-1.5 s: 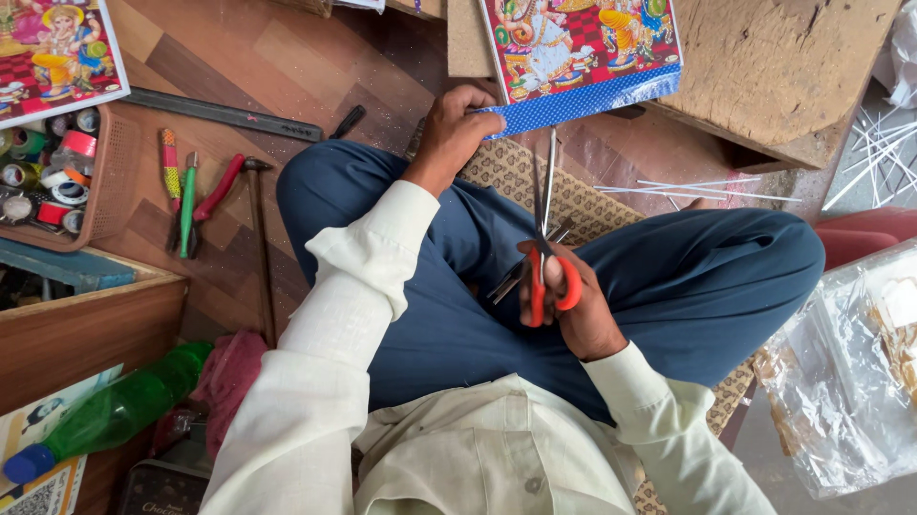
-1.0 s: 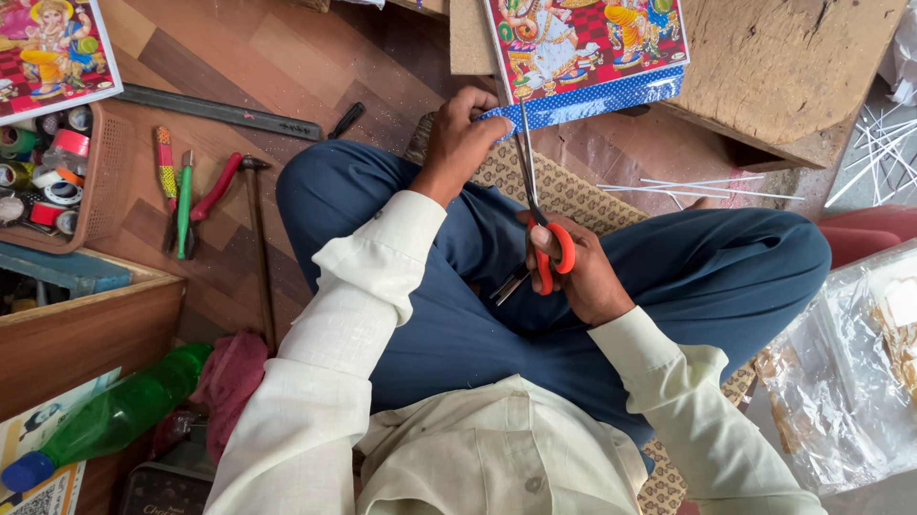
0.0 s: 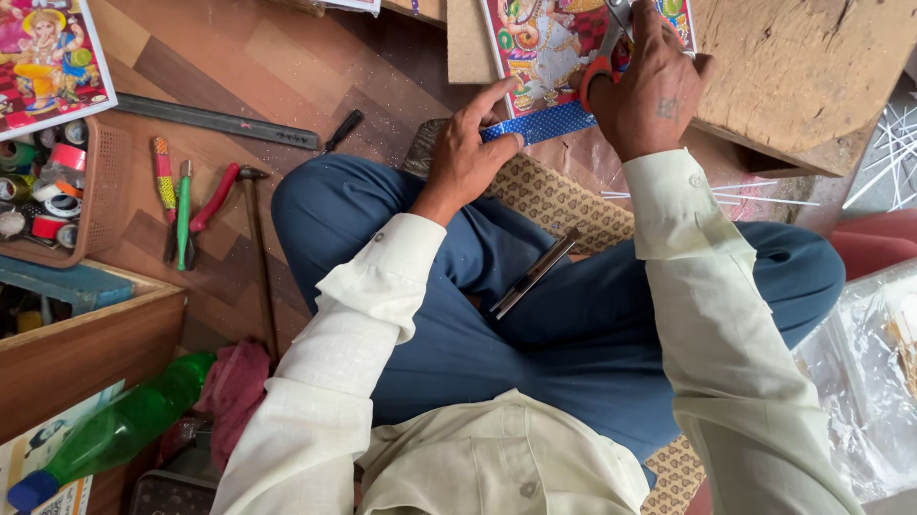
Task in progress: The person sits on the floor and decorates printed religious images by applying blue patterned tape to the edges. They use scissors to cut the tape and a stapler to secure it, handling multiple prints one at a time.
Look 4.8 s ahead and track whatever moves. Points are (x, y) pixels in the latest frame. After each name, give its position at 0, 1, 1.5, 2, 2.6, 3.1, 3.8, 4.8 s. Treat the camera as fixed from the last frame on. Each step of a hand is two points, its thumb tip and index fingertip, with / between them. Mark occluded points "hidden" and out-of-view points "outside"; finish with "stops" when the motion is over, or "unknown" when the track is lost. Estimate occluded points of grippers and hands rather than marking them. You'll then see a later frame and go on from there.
orange-handled scissors: (613, 43) (607, 51) (552, 260) (535, 223) (533, 223) (533, 223) (539, 223) (544, 224)
religious print with blue taped edge: (580, 54) (579, 60) (596, 67) stops
roll of blue dotted tape: (491, 136) (498, 144) (501, 147) (491, 152) stops
left hand: (515, 140)/(509, 80) (498, 127)/(517, 76) (502, 122)/(519, 75) (499, 127)/(516, 77) stops
right hand: (602, 74)/(638, 0) (601, 68)/(629, 21) (564, 268)/(537, 256) (533, 243)/(517, 225) (530, 245)/(518, 222) (531, 246)/(520, 221) (537, 243)/(522, 219) (541, 244)/(527, 220)

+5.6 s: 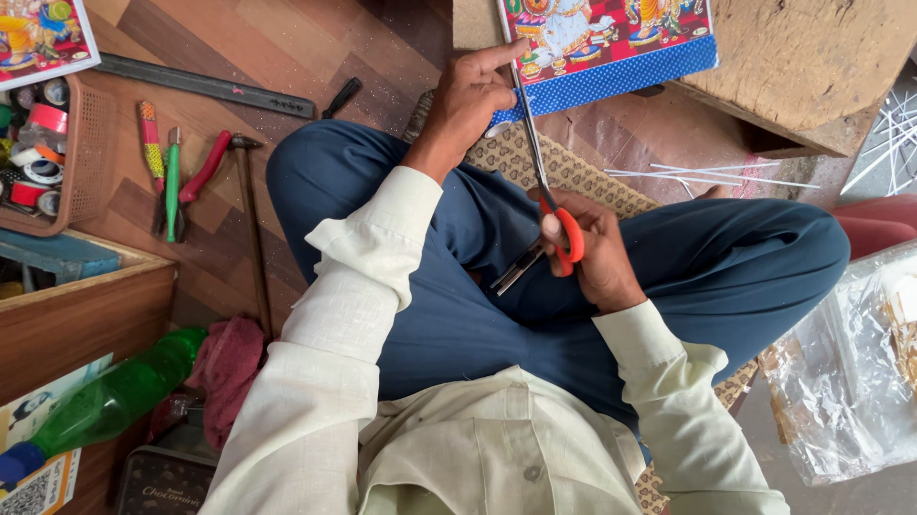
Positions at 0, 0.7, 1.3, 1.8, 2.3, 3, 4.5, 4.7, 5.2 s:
orange-handled scissors: (549, 199) (555, 207) (550, 204) (555, 202) (551, 207) (521, 239) (519, 230) stops
religious print with blue taped edge: (609, 39) (612, 44) (611, 44) (613, 42) (611, 42) (609, 30) (599, 16) (600, 14) (605, 31)
roll of blue dotted tape: (493, 126) (499, 122) (499, 125) (499, 126) (498, 126) (495, 123) (390, 100) (297, 66) (298, 73)
left hand: (511, 99)/(526, 41) (512, 97)/(527, 43) (512, 98)/(528, 42) (515, 97)/(530, 41) (516, 100)/(531, 45) (506, 98)/(532, 46) (396, 111)/(424, 23) (315, 84)/(304, 9) (383, 61)/(377, 37)
right hand: (545, 218)/(532, 195) (553, 227)/(534, 207) (543, 228)/(536, 200) (550, 224)/(538, 200) (541, 240)/(540, 205) (527, 284)/(539, 232) (544, 88)/outside (553, 81)/(587, 2) (646, 104)/(634, 104)

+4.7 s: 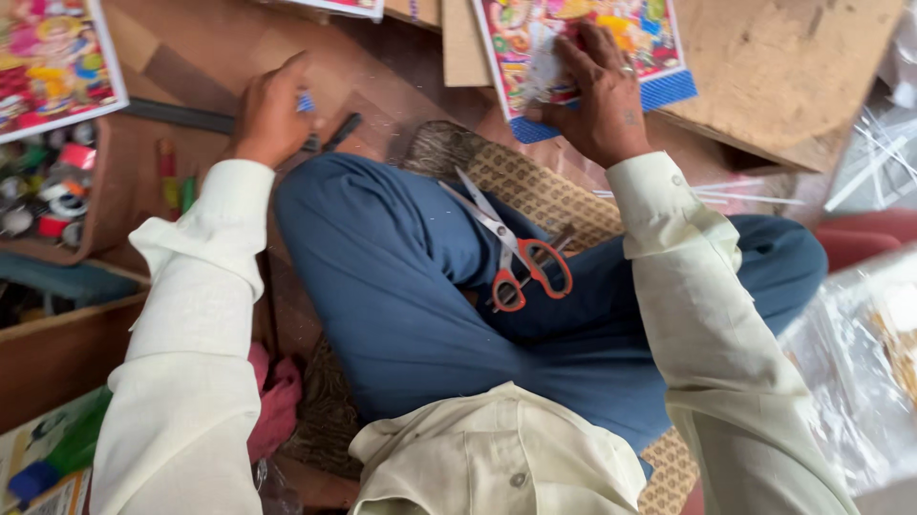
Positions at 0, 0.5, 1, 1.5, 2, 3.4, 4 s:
religious print with blue taped edge: (580, 50) (586, 65) (586, 72) stops
left hand: (321, 119)/(311, 53) (382, 97)/(376, 76) (500, 127)/(522, 115) (504, 130)/(522, 115) (499, 129)/(520, 116) (491, 96)/(505, 69) (496, 102)/(508, 71)
right hand: (540, 111)/(568, 40) (628, 129)/(617, 130) (526, 160)/(528, 142) (524, 151)/(524, 154) (535, 150)/(523, 149) (659, 63)/(677, 51) (666, 57)/(681, 52)

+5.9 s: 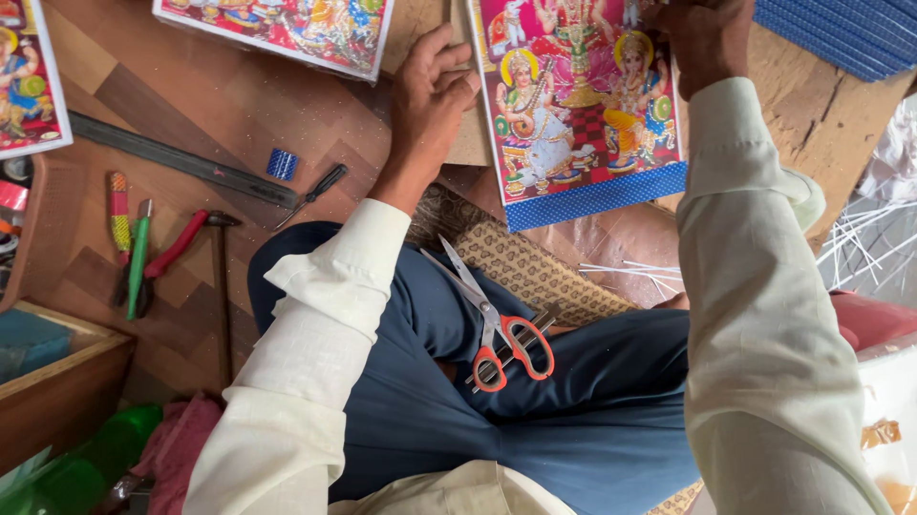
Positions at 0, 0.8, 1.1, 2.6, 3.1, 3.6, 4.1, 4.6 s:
religious print with blue taped edge: (577, 97) (580, 96) (583, 127) (577, 150) (579, 152) (576, 147) (567, 147) (568, 144)
left hand: (473, 76)/(450, 28) (471, 73)/(454, 34) (473, 77)/(474, 52) (507, 168)/(500, 150) (534, 199)/(516, 139) (541, 202)/(521, 140) (548, 200)/(523, 144) (546, 201)/(524, 153)

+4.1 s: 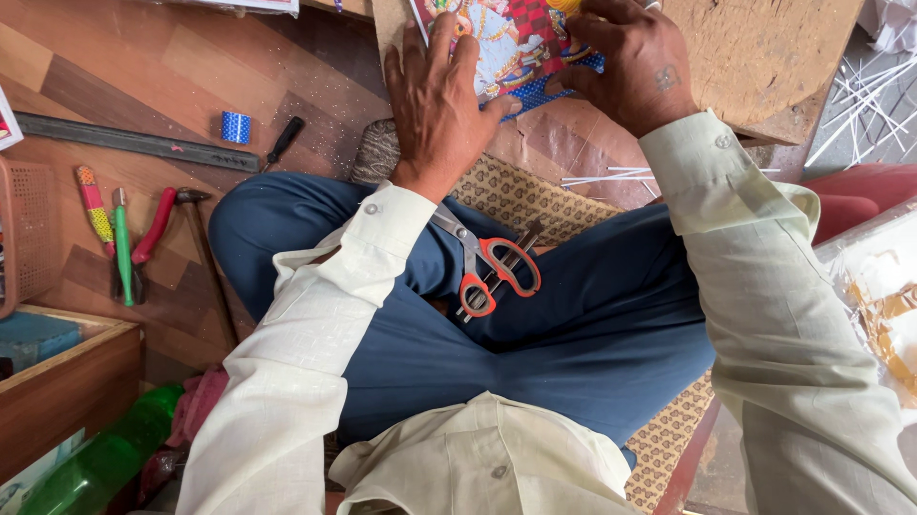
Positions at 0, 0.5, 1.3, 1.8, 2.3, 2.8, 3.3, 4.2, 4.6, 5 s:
religious print with blue taped edge: (519, 40) (518, 37) (518, 41) (515, 32) (520, 29) (522, 26) (525, 19) outside (559, 196) (540, 187)
left hand: (510, 105)/(470, 46) (508, 106)/(472, 55) (508, 102)/(467, 57) (511, 102)/(468, 55) (469, 119)/(457, 47) (455, 120)/(457, 50) (430, 38)/(414, 19) (522, 174)/(522, 156) (480, 134)/(439, 57) (436, 75)/(444, 99)
right hand: (565, 88)/(577, 32) (566, 91)/(577, 29) (554, 92)/(575, 31) (546, 93)/(574, 29) (613, 59)/(607, 37) (668, 28)/outside (630, 10)/outside (670, 93)/(670, 62) (600, 176)/(585, 122) (556, 214)/(589, 117)

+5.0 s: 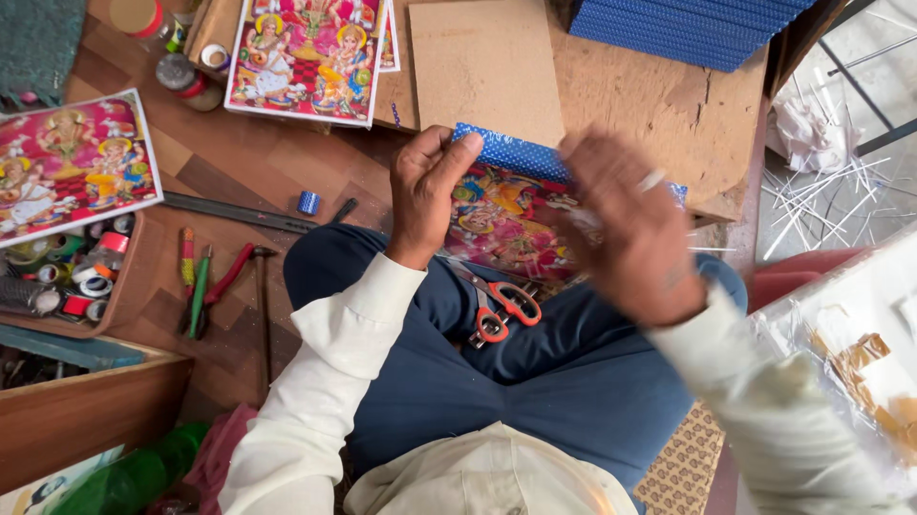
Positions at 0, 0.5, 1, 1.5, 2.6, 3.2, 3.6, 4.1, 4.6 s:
religious print with blue taped edge: (537, 212) (539, 216) (565, 219) (565, 225) (559, 246) (535, 221) (525, 190) (479, 120) (481, 125)
left hand: (471, 139)/(474, 157) (463, 142)/(468, 171) (561, 225)/(589, 187) (546, 216)/(577, 191) (539, 195)/(540, 195) (462, 159)/(457, 150) (461, 179)/(458, 172) (418, 101)/(420, 101) (420, 147)/(414, 138)
right hand: (548, 216)/(559, 142) (601, 214)/(596, 176) (608, 223)/(610, 192) (596, 225)/(596, 194) (619, 233)/(620, 212) (620, 232)/(623, 217) (578, 214)/(577, 200) (561, 202)/(554, 194) (550, 189)/(554, 182)

